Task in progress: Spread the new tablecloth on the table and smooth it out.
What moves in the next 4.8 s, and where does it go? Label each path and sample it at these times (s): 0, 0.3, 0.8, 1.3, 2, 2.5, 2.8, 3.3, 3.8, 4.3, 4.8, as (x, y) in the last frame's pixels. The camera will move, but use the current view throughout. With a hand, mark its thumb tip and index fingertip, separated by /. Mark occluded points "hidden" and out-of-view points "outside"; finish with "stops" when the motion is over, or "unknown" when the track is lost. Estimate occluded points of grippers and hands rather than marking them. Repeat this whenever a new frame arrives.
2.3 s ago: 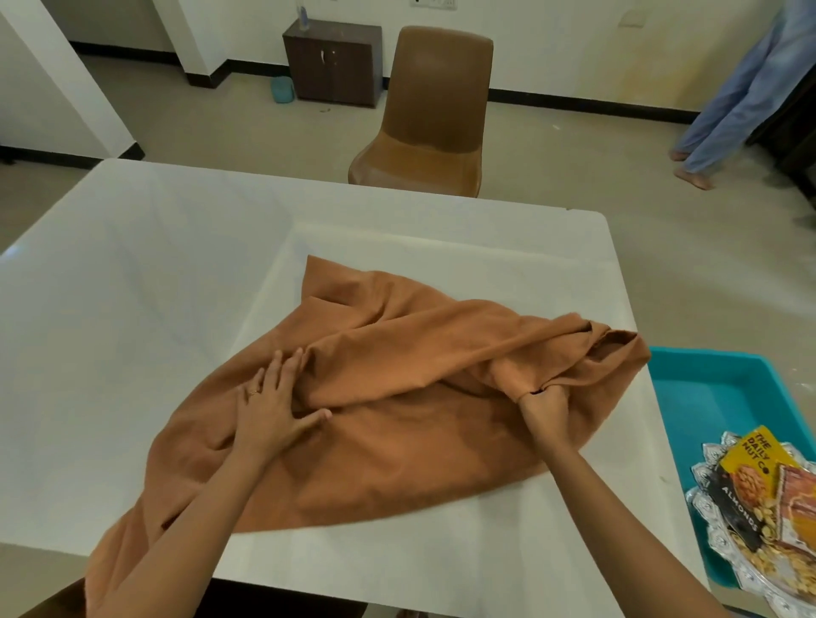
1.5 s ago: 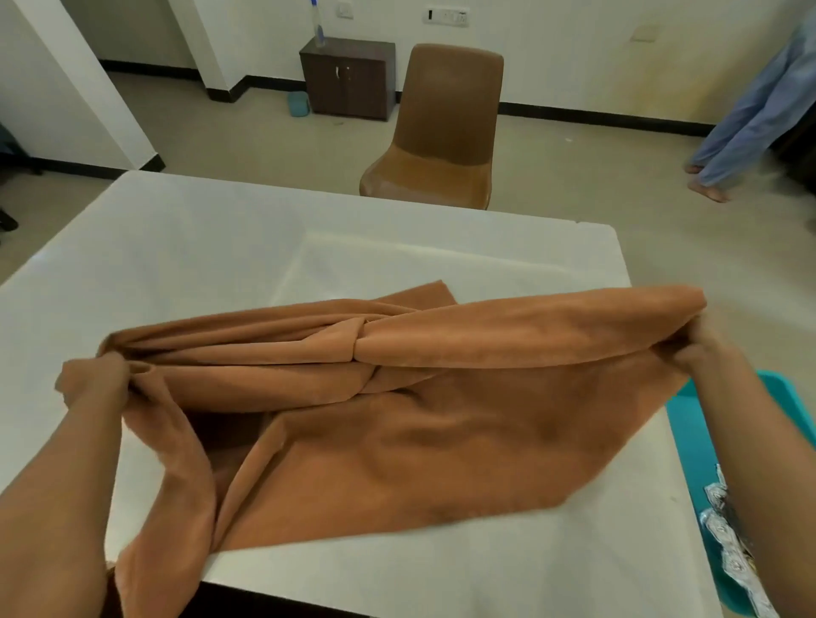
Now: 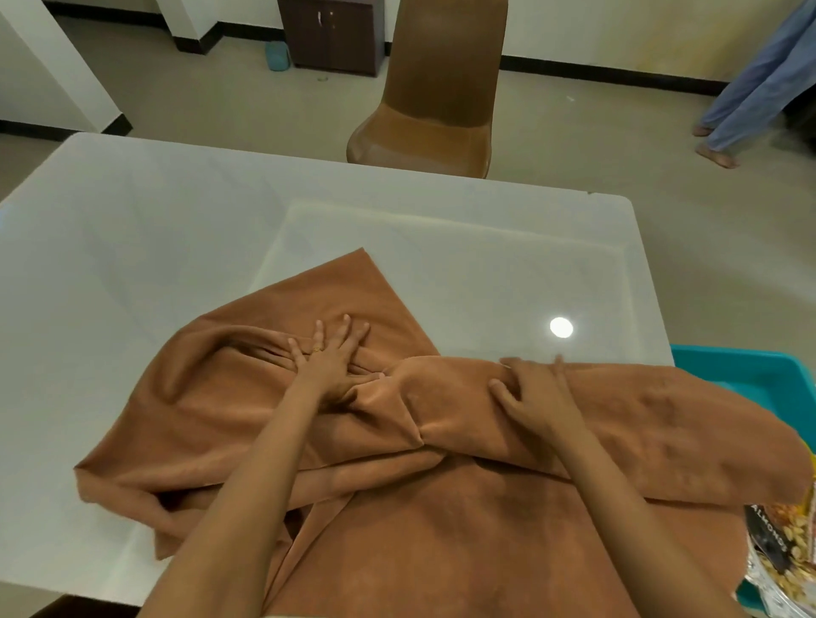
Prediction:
orange-brown tablecloth: (427, 452) (414, 461) (412, 480) (402, 472) (376, 417) (386, 438) (385, 428) (403, 415) (416, 445) (388, 379) (386, 381)
left hand: (386, 374)/(368, 324) (372, 332)/(332, 305) (399, 348)/(378, 328) (466, 380)/(422, 325) (437, 378)/(422, 328) (451, 372)/(415, 342) (495, 397)/(469, 347) (472, 356)/(450, 322) (454, 389)/(427, 338) (461, 303)/(429, 271) (435, 314)/(408, 284)
right hand: (496, 378)/(499, 364) (515, 467)/(525, 475) (496, 458)/(497, 442) (466, 545)/(517, 461) (483, 374)/(522, 337) (544, 465)/(589, 472) (584, 412)/(636, 386) (664, 347)/(664, 321) (665, 445)/(662, 436) (585, 296)/(611, 273) (530, 390)/(570, 369)

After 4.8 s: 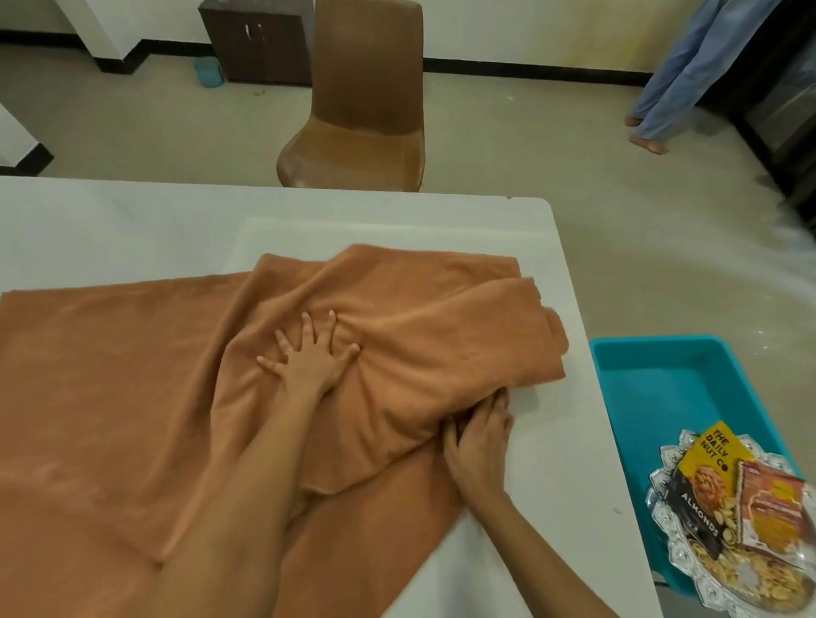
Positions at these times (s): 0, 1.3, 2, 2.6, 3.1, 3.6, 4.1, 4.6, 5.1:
orange-brown tablecloth: (300, 420) (349, 461) (379, 419) (369, 369) (361, 373) (342, 433) (307, 427) (291, 431) (289, 447)
left hand: (352, 341)/(323, 312) (419, 381)/(396, 343) (391, 346)/(358, 319) (422, 292)/(398, 260) (382, 289)/(372, 282) (235, 490)/(169, 485) (98, 408)/(85, 403) (195, 492)/(145, 467) (187, 449)/(158, 435)
right hand: (449, 412)/(490, 385) (523, 471)/(549, 430) (462, 416)/(492, 366) (467, 513)/(508, 495) (451, 439)/(480, 392) (494, 462)/(512, 416) (409, 493)/(443, 442) (364, 549)/(369, 481) (392, 476)/(405, 430)

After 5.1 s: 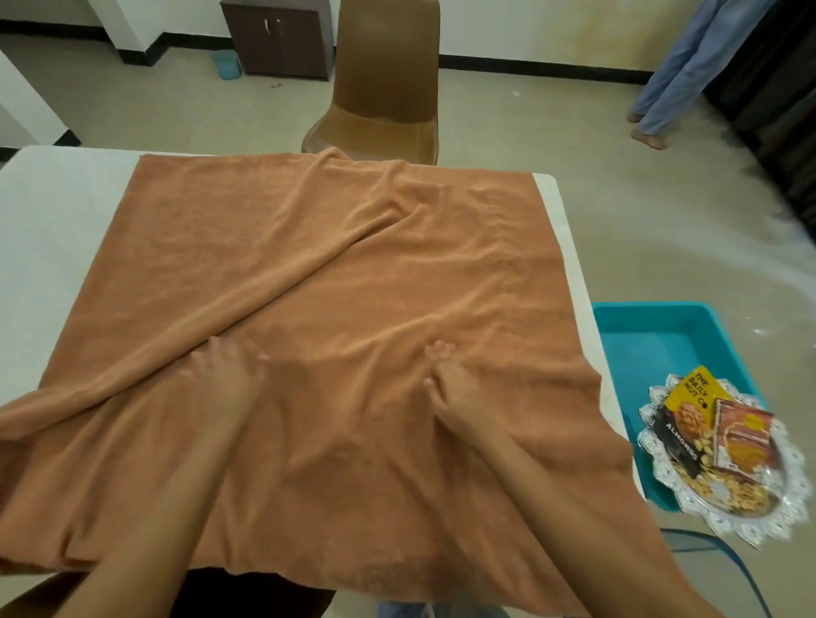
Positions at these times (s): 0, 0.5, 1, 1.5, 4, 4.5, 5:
left hand: (253, 364)/(228, 353) (388, 424)/(367, 370) (401, 490)/(394, 449) (406, 396)/(395, 394) (308, 494)/(252, 481) (290, 463)/(222, 456) (178, 479)/(165, 429)
right hand: (426, 381)/(433, 353) (500, 424)/(508, 388) (466, 496)/(471, 486) (480, 413)/(484, 419) (377, 454)/(394, 398) (430, 416)/(431, 380) (487, 425)/(505, 391)

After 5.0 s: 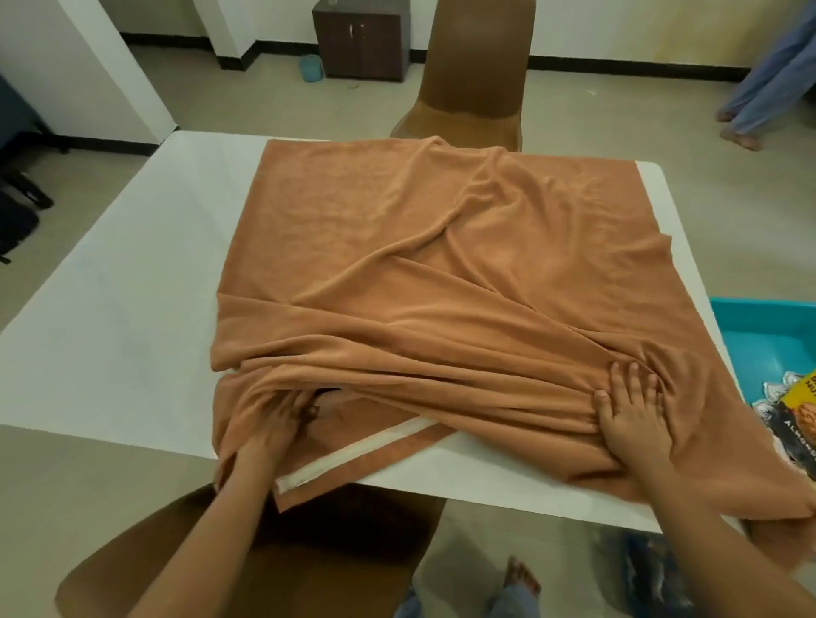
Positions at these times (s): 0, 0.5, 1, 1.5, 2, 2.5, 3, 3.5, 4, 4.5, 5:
orange-brown tablecloth: (465, 312) (458, 311) (447, 314) (452, 318) (427, 312) (401, 308) (357, 326) (321, 320) (323, 322) (316, 326) (284, 319)
left hand: (316, 412)/(307, 367) (315, 400)/(258, 404) (267, 383)/(214, 379) (126, 400)/(42, 396) (178, 381)/(141, 366) (180, 378)/(128, 351) (55, 390)/(28, 358) (177, 319)/(198, 299) (218, 316)/(230, 295) (136, 282)/(132, 265) (148, 247)/(157, 252)
right hand: (602, 393)/(617, 366) (386, 379)/(414, 339) (432, 399)/(459, 356) (518, 388)/(543, 358) (315, 391)/(331, 348) (356, 381)/(370, 342) (423, 393)/(460, 379) (215, 366)/(257, 329) (228, 375)/(275, 337) (231, 378)/(269, 342) (184, 314)/(210, 281)

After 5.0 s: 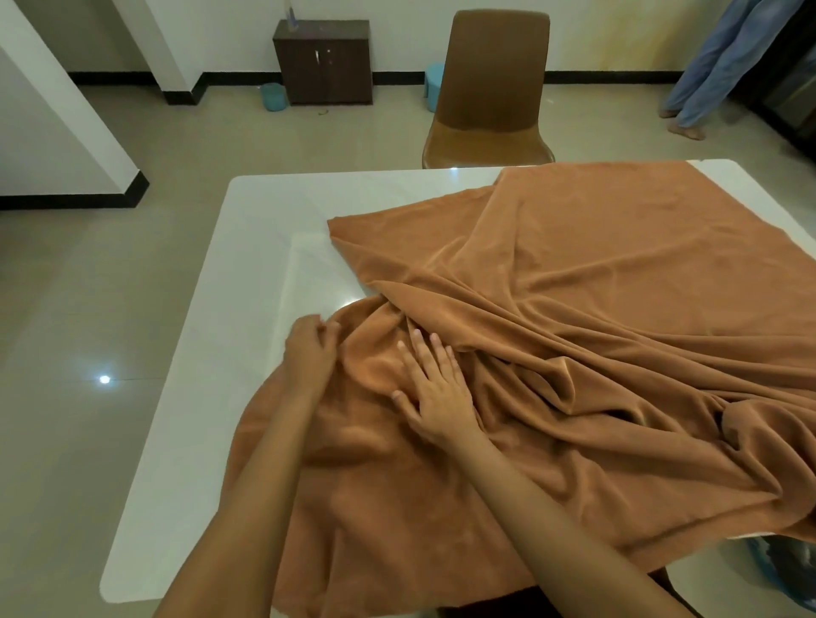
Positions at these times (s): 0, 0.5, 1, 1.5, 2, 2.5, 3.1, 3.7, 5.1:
orange-brown tablecloth: (535, 376) (511, 372) (512, 360) (504, 352) (489, 357) (484, 364) (475, 344) (422, 338) (427, 321)
left hand: (333, 320)/(327, 323) (342, 340)/(319, 321) (336, 340)/(302, 321) (315, 328)/(283, 307) (306, 329)/(278, 313) (314, 349)/(312, 345) (303, 304)/(280, 323) (273, 320)/(254, 290) (272, 311)/(254, 285)
right hand: (396, 392)/(408, 346) (420, 422)/(463, 363) (406, 324)/(408, 299) (502, 302)/(534, 281) (513, 299)/(506, 289) (384, 378)/(427, 347) (348, 365)/(384, 329) (340, 368)/(375, 333) (354, 360)/(393, 330)

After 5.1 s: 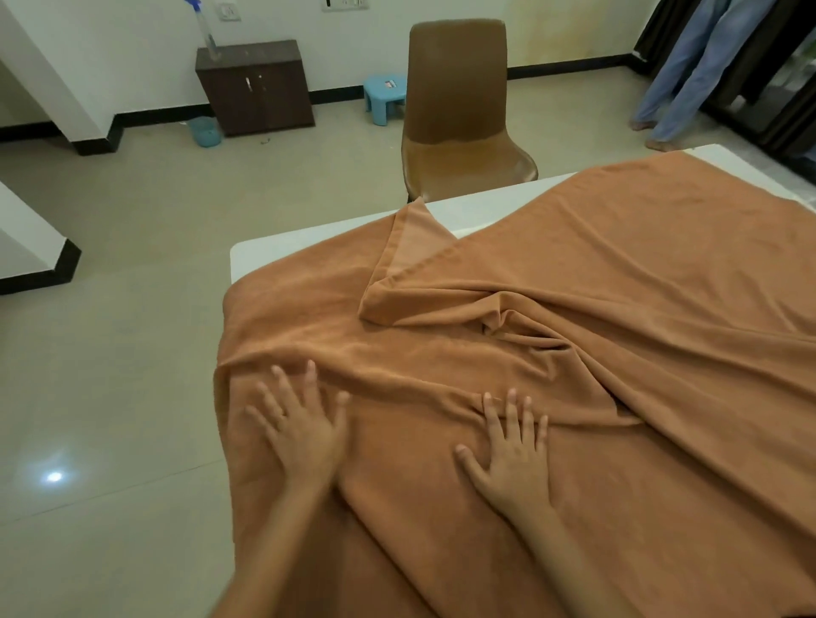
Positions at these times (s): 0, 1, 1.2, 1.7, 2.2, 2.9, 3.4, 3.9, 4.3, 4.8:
orange-brown tablecloth: (535, 382) (531, 413) (525, 414) (481, 395) (488, 387) (491, 375) (436, 342) (405, 299) (403, 296) (402, 288)
left hand: (347, 407)/(311, 378) (371, 431)/(340, 391) (371, 433)/(342, 393) (350, 405)/(346, 385) (316, 359)/(332, 313) (294, 321)/(311, 299) (266, 260)/(268, 244) (268, 266)/(264, 265) (266, 256)/(283, 274) (266, 209)/(265, 190)
right hand: (461, 443)/(488, 395) (390, 486)/(402, 438) (392, 486)/(403, 437) (353, 460)/(388, 439) (327, 455)/(378, 429) (297, 341)/(337, 323) (290, 304)/(320, 312) (261, 287)/(298, 279) (263, 286)/(303, 284) (275, 275)/(311, 281)

